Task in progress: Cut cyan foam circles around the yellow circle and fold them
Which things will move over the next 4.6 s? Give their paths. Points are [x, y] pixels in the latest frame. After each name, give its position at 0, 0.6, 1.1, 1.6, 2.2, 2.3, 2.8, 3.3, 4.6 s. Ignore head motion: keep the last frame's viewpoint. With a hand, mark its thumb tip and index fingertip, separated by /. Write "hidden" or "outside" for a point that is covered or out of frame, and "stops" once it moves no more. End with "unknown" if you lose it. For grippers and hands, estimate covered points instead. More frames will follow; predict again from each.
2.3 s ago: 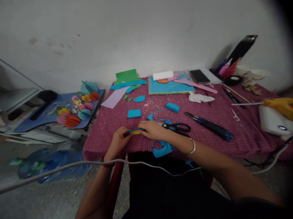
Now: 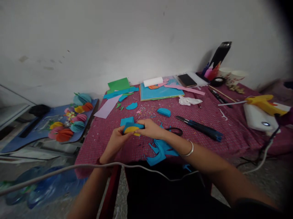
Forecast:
yellow semicircle template: [132, 130] [130, 133] [129, 136] [132, 131] [128, 129] [128, 129] [130, 126] [142, 122] [139, 126]
folded cyan foam piece: [133, 126] [128, 148] [130, 131] [132, 126] [129, 124] [129, 124] [131, 121] [143, 117] [135, 120]
black-handled scissors: [172, 131] [172, 131] [172, 131] [172, 131] [172, 131] [172, 131] [172, 131] [172, 131] [165, 144]
left hand: [134, 133]/[133, 131] [131, 148]/[129, 150] [123, 141]/[122, 142] [125, 131]/[125, 141] [129, 130]/[131, 133] [129, 129]/[131, 133] [137, 128]/[134, 128] [148, 121]/[144, 122] [145, 124]/[140, 123]
right hand: [135, 132]/[138, 132] [134, 148]/[135, 147] [132, 141]/[135, 141] [133, 137]/[136, 136] [132, 130]/[137, 138] [132, 133]/[136, 138] [135, 133]/[141, 134] [202, 127]/[196, 124] [168, 161]/[154, 139]

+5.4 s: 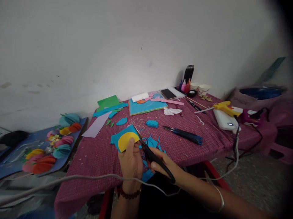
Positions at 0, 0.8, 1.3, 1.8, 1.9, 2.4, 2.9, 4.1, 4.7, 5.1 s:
yellow semicircle template: [128, 141] [127, 140] [128, 140] [129, 140] [129, 140] [127, 140] [131, 143] [132, 142] [136, 141] [138, 140]
folded cyan foam piece: [125, 136] [125, 136] [125, 136] [126, 135] [126, 135] [125, 135] [129, 137] [130, 136] [136, 135] [137, 134]
black-handled scissors: [149, 153] [148, 153] [148, 153] [148, 153] [148, 153] [147, 153] [150, 154] [152, 154] [160, 153] [162, 153]
left hand: [133, 138]/[130, 138] [133, 138]/[129, 137] [133, 138]/[130, 138] [134, 138]/[131, 138] [134, 138]/[131, 138] [132, 138]/[129, 139] [136, 141]/[134, 142] [137, 141]/[135, 143] [141, 141]/[140, 144] [144, 141]/[141, 143]
right hand: [152, 167]/[141, 150] [149, 165]/[140, 150] [148, 165]/[140, 152] [149, 164]/[141, 154] [149, 165]/[142, 153] [149, 166]/[142, 154] [153, 166]/[144, 153] [155, 165]/[150, 162] [166, 166]/[157, 161] [169, 166]/[161, 163]

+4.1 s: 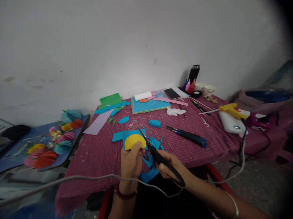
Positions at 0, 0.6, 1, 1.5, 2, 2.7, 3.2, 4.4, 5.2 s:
yellow semicircle template: [135, 142] [140, 141] [141, 140] [148, 145] [149, 145] [151, 148] [153, 153] [158, 156] [157, 158]
folded cyan foam piece: [134, 136] [140, 135] [142, 133] [149, 138] [150, 138] [152, 141] [154, 145] [159, 149] [157, 152]
black-handled scissors: [157, 155] [165, 155] [167, 155] [171, 154] [173, 156] [177, 157] [180, 160] [180, 160] [186, 162]
left hand: [141, 141]/[138, 143] [145, 141]/[143, 144] [148, 141]/[145, 143] [154, 148]/[152, 149] [156, 149]/[154, 148] [157, 152]/[155, 151] [158, 157]/[158, 156] [164, 162]/[162, 161] [160, 164]/[157, 160]
right hand: [159, 166]/[154, 163] [172, 168]/[161, 163] [175, 169]/[165, 164] [181, 169]/[169, 163] [184, 171]/[168, 163] [188, 173]/[173, 166] [193, 176]/[175, 167] [192, 175]/[175, 165] [192, 176]/[178, 167]

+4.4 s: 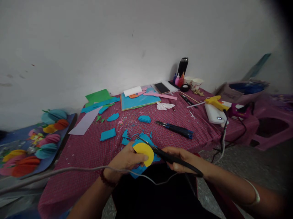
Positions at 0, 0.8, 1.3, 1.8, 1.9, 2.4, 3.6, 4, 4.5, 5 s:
yellow semicircle template: [144, 153] [144, 155] [135, 145] [129, 137] [132, 137] [131, 131] [119, 128] [117, 131] [117, 135] [119, 135]
folded cyan foam piece: [145, 145] [144, 148] [134, 140] [126, 134] [128, 134] [130, 126] [117, 123] [115, 125] [117, 127] [118, 127]
black-handled scissors: [164, 155] [170, 156] [150, 134] [157, 132] [157, 132] [157, 132] [148, 136] [152, 134] [134, 135] [135, 137]
right hand: [175, 169]/[161, 160] [175, 169]/[164, 161] [156, 140]/[153, 136] [131, 142]/[135, 138] [132, 140]/[135, 139] [130, 133]/[134, 133] [156, 141]/[149, 136] [155, 139]/[151, 130] [139, 144]/[133, 134] [137, 146]/[133, 135]

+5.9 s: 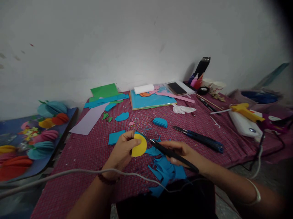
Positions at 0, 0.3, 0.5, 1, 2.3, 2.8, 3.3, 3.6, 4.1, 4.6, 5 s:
yellow semicircle template: [139, 145] [140, 146] [140, 147] [139, 150] [141, 138] [143, 136] [145, 138] [146, 138] [146, 138] [144, 133] [149, 131]
folded cyan foam piece: [139, 134] [139, 136] hidden hidden hidden [138, 134] [139, 140] [141, 139] [139, 134] [137, 129] [134, 130]
black-handled scissors: [166, 151] [168, 151] [168, 151] [170, 152] [166, 145] [185, 141] stops
left hand: [143, 141]/[140, 142] [143, 143]/[141, 142] [143, 143]/[141, 142] [144, 147]/[144, 140] [142, 135]/[140, 133] [138, 134]/[141, 131] [141, 137]/[142, 133] [142, 138]/[142, 133] [141, 137]/[140, 136] [147, 137]/[142, 138] [135, 128]/[133, 133]
right hand: [169, 164]/[156, 146] [170, 162]/[157, 146] [171, 162]/[158, 148] [177, 165]/[162, 150] [165, 144]/[161, 141] [145, 132]/[147, 134] [149, 134]/[147, 134] [149, 134]/[146, 135] [147, 133]/[147, 136] [144, 131]/[145, 132] [148, 127]/[150, 129]

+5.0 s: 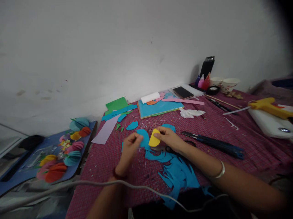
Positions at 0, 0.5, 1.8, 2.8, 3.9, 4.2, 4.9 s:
yellow semicircle template: [155, 138] [160, 131] [157, 137] [157, 139] [153, 146] [155, 141] [156, 141]
folded cyan foam piece: [143, 137] [133, 127] stops
folded cyan foam rectangle: [128, 145] [128, 145] [130, 146] [130, 145] [145, 143] [148, 140] [149, 140]
left hand: [142, 136]/[140, 141] [130, 130]/[129, 126] [133, 152]/[134, 148] [131, 150]/[130, 145] [128, 146]/[130, 140] [132, 150]/[131, 143] [129, 148]/[128, 144]
right hand: [153, 134]/[156, 136] [158, 130]/[157, 129] [156, 136]/[156, 136] [155, 138]/[155, 137] [150, 148]/[153, 147] [152, 141]/[153, 140] [153, 141]/[155, 141]

